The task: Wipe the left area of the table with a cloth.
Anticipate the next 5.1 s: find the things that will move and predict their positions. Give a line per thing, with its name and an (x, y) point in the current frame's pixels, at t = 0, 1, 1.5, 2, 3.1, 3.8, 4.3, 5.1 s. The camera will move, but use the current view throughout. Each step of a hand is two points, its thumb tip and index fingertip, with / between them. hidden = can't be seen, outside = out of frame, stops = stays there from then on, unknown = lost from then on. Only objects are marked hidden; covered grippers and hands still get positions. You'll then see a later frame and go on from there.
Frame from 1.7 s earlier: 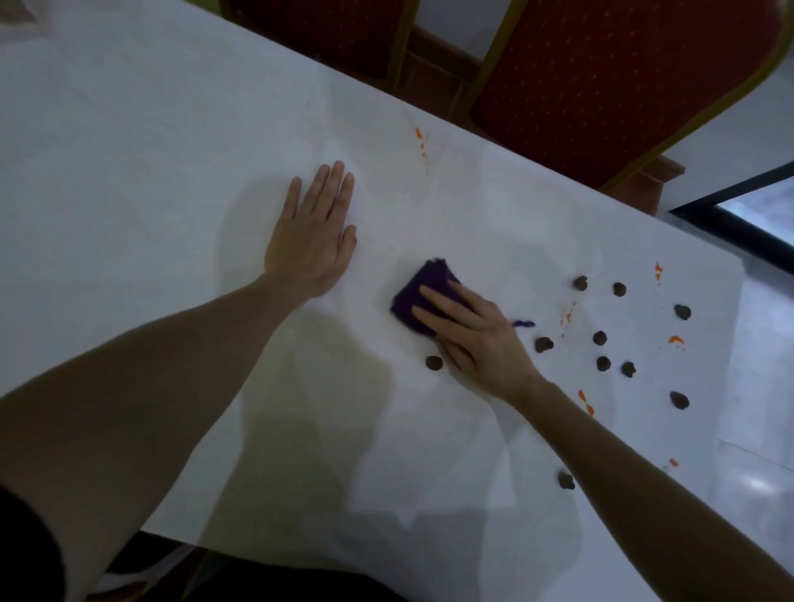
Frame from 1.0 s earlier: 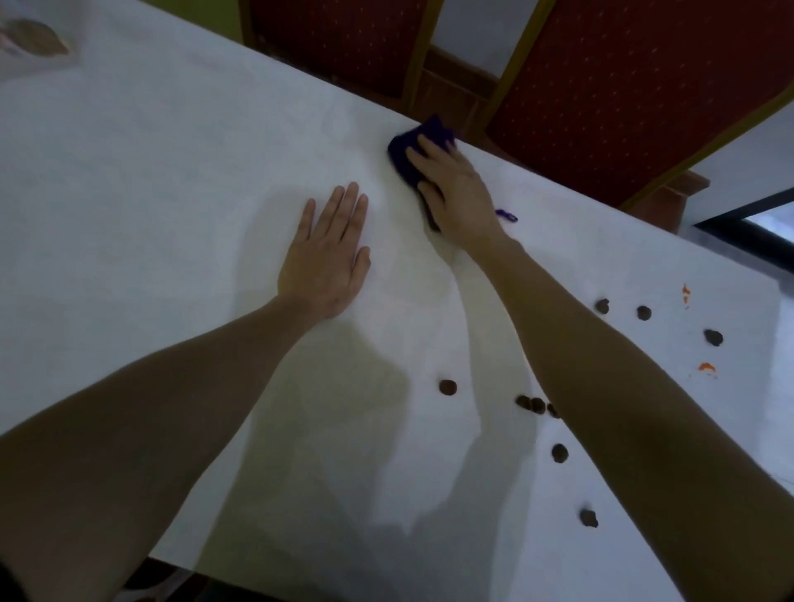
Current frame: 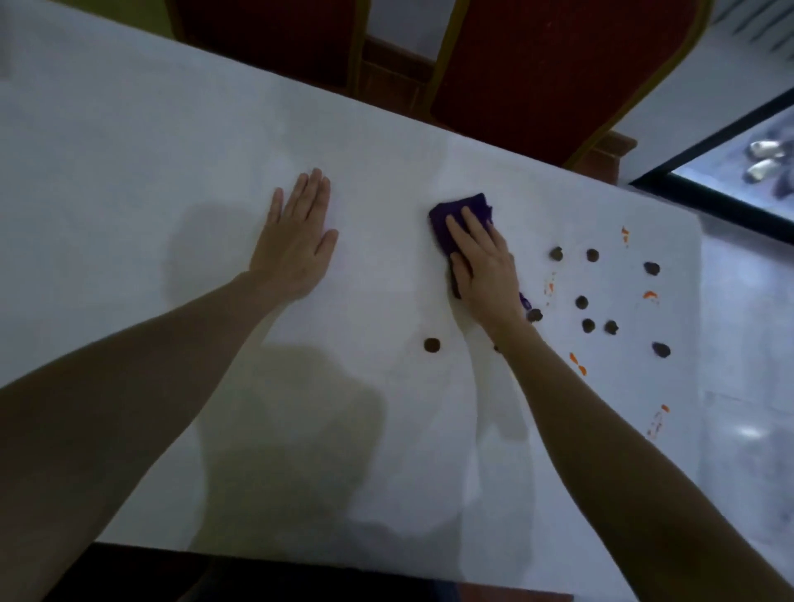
purple cloth: (463, 232) (490, 344) (588, 387) (620, 361) (611, 312) (637, 331) (644, 296) (557, 236)
bunch of brown debris pieces: (593, 307) (598, 341) (612, 336) (639, 323) (579, 349) (570, 383) stops
brown debris piece: (432, 345) (514, 434) (537, 447) stops
left hand: (328, 229)/(318, 182) (374, 324)/(372, 273) (481, 318)/(471, 271) (488, 313)/(475, 267) (502, 296)/(491, 252) stops
right hand: (458, 255)/(454, 219) (473, 365)/(485, 325) (573, 408)/(584, 372) (615, 381)/(629, 340) (618, 336)/(607, 303) (641, 353)/(638, 317) (640, 321)/(637, 288) (565, 264)/(552, 226)

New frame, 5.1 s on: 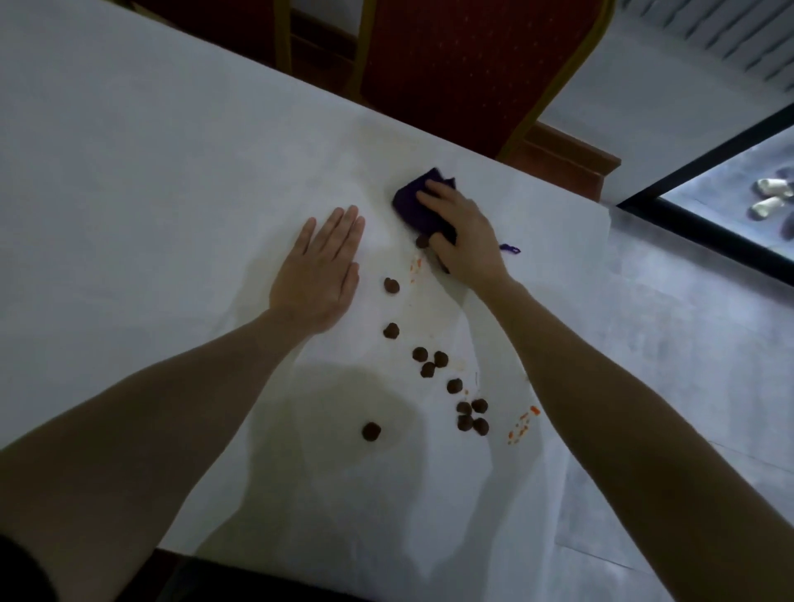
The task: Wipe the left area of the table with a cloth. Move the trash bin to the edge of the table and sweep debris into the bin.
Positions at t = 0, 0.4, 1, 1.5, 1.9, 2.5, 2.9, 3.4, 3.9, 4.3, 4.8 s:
purple cloth: (427, 209) (404, 297) (491, 293) (408, 277) (370, 277) (344, 290) (444, 336) (320, 367) (411, 366) (377, 364) (361, 363)
bunch of brown debris pieces: (440, 372) (434, 372) (418, 415) (418, 415) (418, 415) (418, 415) (460, 437) (466, 429) (469, 420) (472, 411) (472, 411)
brown debris piece: (371, 431) (371, 431) (371, 431) (371, 431) (371, 431) (371, 431) (371, 431) (371, 431) (436, 477) stops
left hand: (354, 260)/(355, 217) (329, 286)/(330, 242) (321, 335)/(315, 286) (308, 332)/(306, 283) (265, 337)/(261, 287) (227, 342)/(228, 290) (227, 345)/(230, 292) (223, 355)/(229, 301) (261, 371)/(269, 315) (284, 374)/(292, 315) (538, 469)/(543, 417)
right hand: (434, 239)/(423, 198) (422, 335)/(394, 302) (501, 322)/(503, 270) (417, 314)/(412, 262) (373, 314)/(356, 280) (314, 327)/(321, 282) (418, 370)/(429, 330) (292, 427)/(290, 382) (380, 406)/(396, 369) (369, 404)/(396, 365) (625, 541)/(635, 505)

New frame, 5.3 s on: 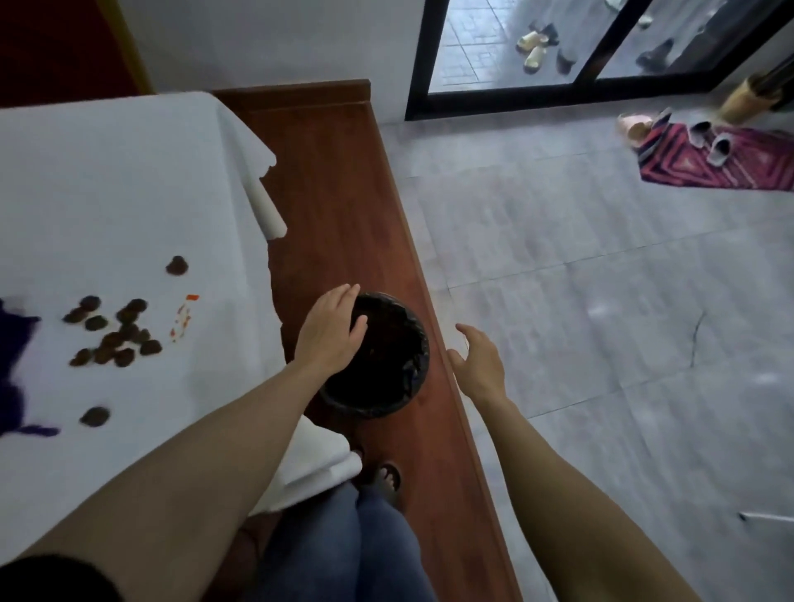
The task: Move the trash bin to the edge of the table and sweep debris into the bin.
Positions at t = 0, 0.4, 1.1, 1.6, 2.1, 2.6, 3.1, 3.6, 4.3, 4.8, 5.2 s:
purple cloth: (12, 369) (12, 369) (12, 369) (12, 369) (12, 369) (22, 349) (41, 333) (125, 298) (226, 302) (285, 306) (287, 307)
black lined trash bin: (371, 355) (371, 355) (377, 351) (407, 317) (391, 328) (334, 358) (316, 359) (327, 353) (327, 346) stops
bunch of brown debris pieces: (114, 335) (114, 335) (114, 335) (114, 335) (114, 335) (114, 335) (114, 335) (142, 329) (245, 338) hidden hidden
left hand: (363, 313)/(354, 283) (337, 321)/(320, 302) (318, 329)/(318, 316) (335, 280)/(326, 245) (146, 261)/(130, 211) outside (2, 348)/outside (100, 314)/(96, 264) (213, 324)/(214, 277) (275, 324)/(286, 279) (281, 327)/(287, 280)
right hand: (452, 348)/(458, 325) (422, 358)/(442, 339) (417, 376)/(421, 365) (469, 361)/(471, 343) (452, 389)/(467, 372) (397, 424)/(417, 406) (385, 429)/(406, 407) (388, 426)/(407, 405) (388, 419)/(404, 400) stops

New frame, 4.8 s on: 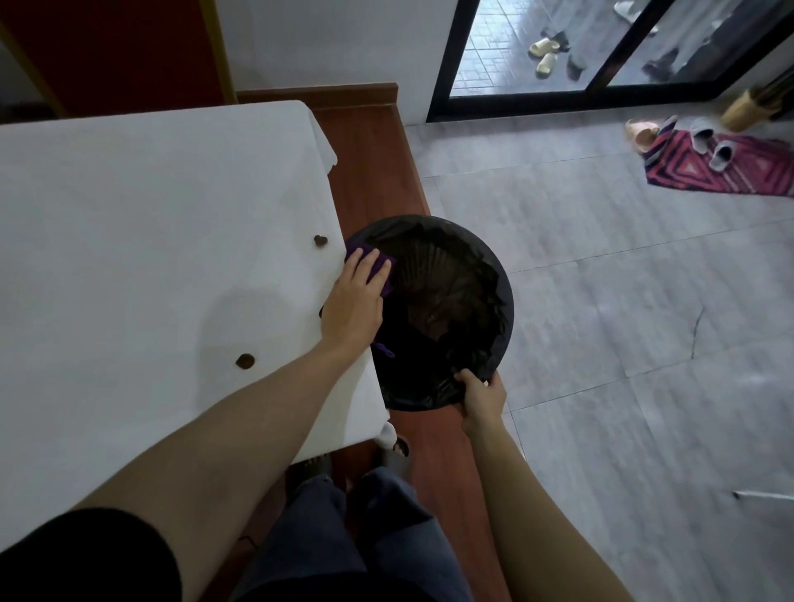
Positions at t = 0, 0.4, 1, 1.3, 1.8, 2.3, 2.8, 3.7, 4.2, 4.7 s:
purple cloth: (368, 283) (371, 284) (349, 292) (259, 297) (154, 353) (152, 349) (248, 338) (333, 253) (269, 215) (345, 247)
black lined trash bin: (419, 312) (418, 309) (422, 308) (423, 304) (416, 302) (411, 303) (409, 306) (414, 306) (414, 283) (408, 264)
brown debris piece: (246, 361) (246, 361) (246, 361) (246, 361) (246, 361) (246, 361) (286, 354) hidden hidden hidden
left hand: (374, 294)/(384, 258) (378, 297)/(383, 260) (337, 289)/(350, 252) (240, 297)/(247, 250) (137, 355)/(131, 311) (169, 358)/(156, 324) (266, 352)/(254, 317) (321, 266)/(325, 227) (267, 226)/(266, 192) (346, 263)/(352, 227)
right hand: (455, 377)/(467, 363) (455, 374)/(467, 361) (457, 375)/(467, 360) (456, 372)/(464, 358) (451, 368)/(461, 352) (445, 371)/(456, 354) (446, 374)/(453, 357) (456, 368)/(465, 353) (450, 344)/(457, 332) (444, 331)/(454, 316)

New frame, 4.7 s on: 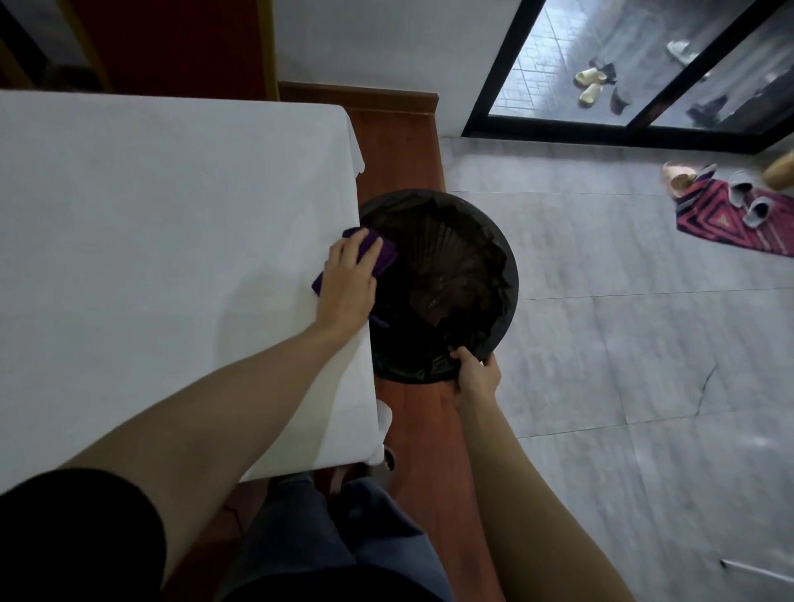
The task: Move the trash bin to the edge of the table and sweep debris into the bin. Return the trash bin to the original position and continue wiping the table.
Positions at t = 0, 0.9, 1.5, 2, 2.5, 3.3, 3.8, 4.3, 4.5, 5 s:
purple cloth: (363, 261) (239, 279) (234, 289) stops
black lined trash bin: (424, 285) (451, 310) (483, 335) (499, 348) (464, 353) (446, 354) stops
left hand: (363, 277)/(373, 242) (249, 297)/(244, 257) (385, 281)/(383, 239) (433, 303)/(432, 283) (419, 317)/(412, 307) (406, 323)/(400, 313) (416, 322)/(410, 308) (451, 280)/(453, 251) (403, 252)/(407, 220) (108, 287)/(116, 254)
right hand: (450, 359)/(463, 344) (471, 385)/(482, 374) (507, 413)/(519, 401) (523, 412)/(532, 402) (479, 401)/(485, 393) (459, 399)/(468, 393) (472, 393)/(479, 394) (490, 345)/(506, 324) (461, 311)/(481, 285) (201, 298)/(249, 251)

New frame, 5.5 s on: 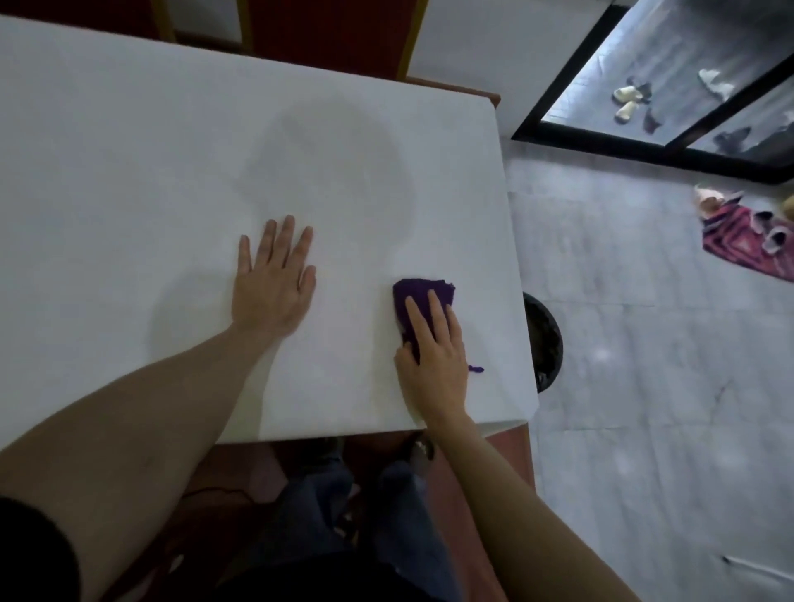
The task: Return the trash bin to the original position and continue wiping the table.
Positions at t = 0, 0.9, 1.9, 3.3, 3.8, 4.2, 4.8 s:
purple cloth: (423, 315) (490, 294) (352, 193) (333, 151) (312, 108) (244, 200) (193, 220)
left hand: (307, 266)/(302, 231) (306, 266)/(301, 229) (285, 215)/(270, 180) (277, 214)/(262, 177) (95, 218)/(74, 183) (96, 230)/(75, 193) (89, 230)/(78, 194)
right hand: (408, 344)/(413, 300) (471, 310)/(484, 280) (353, 220)/(342, 184) (337, 174)/(322, 140) (297, 123)/(295, 91) (243, 228)/(223, 190) (186, 251)/(165, 210)

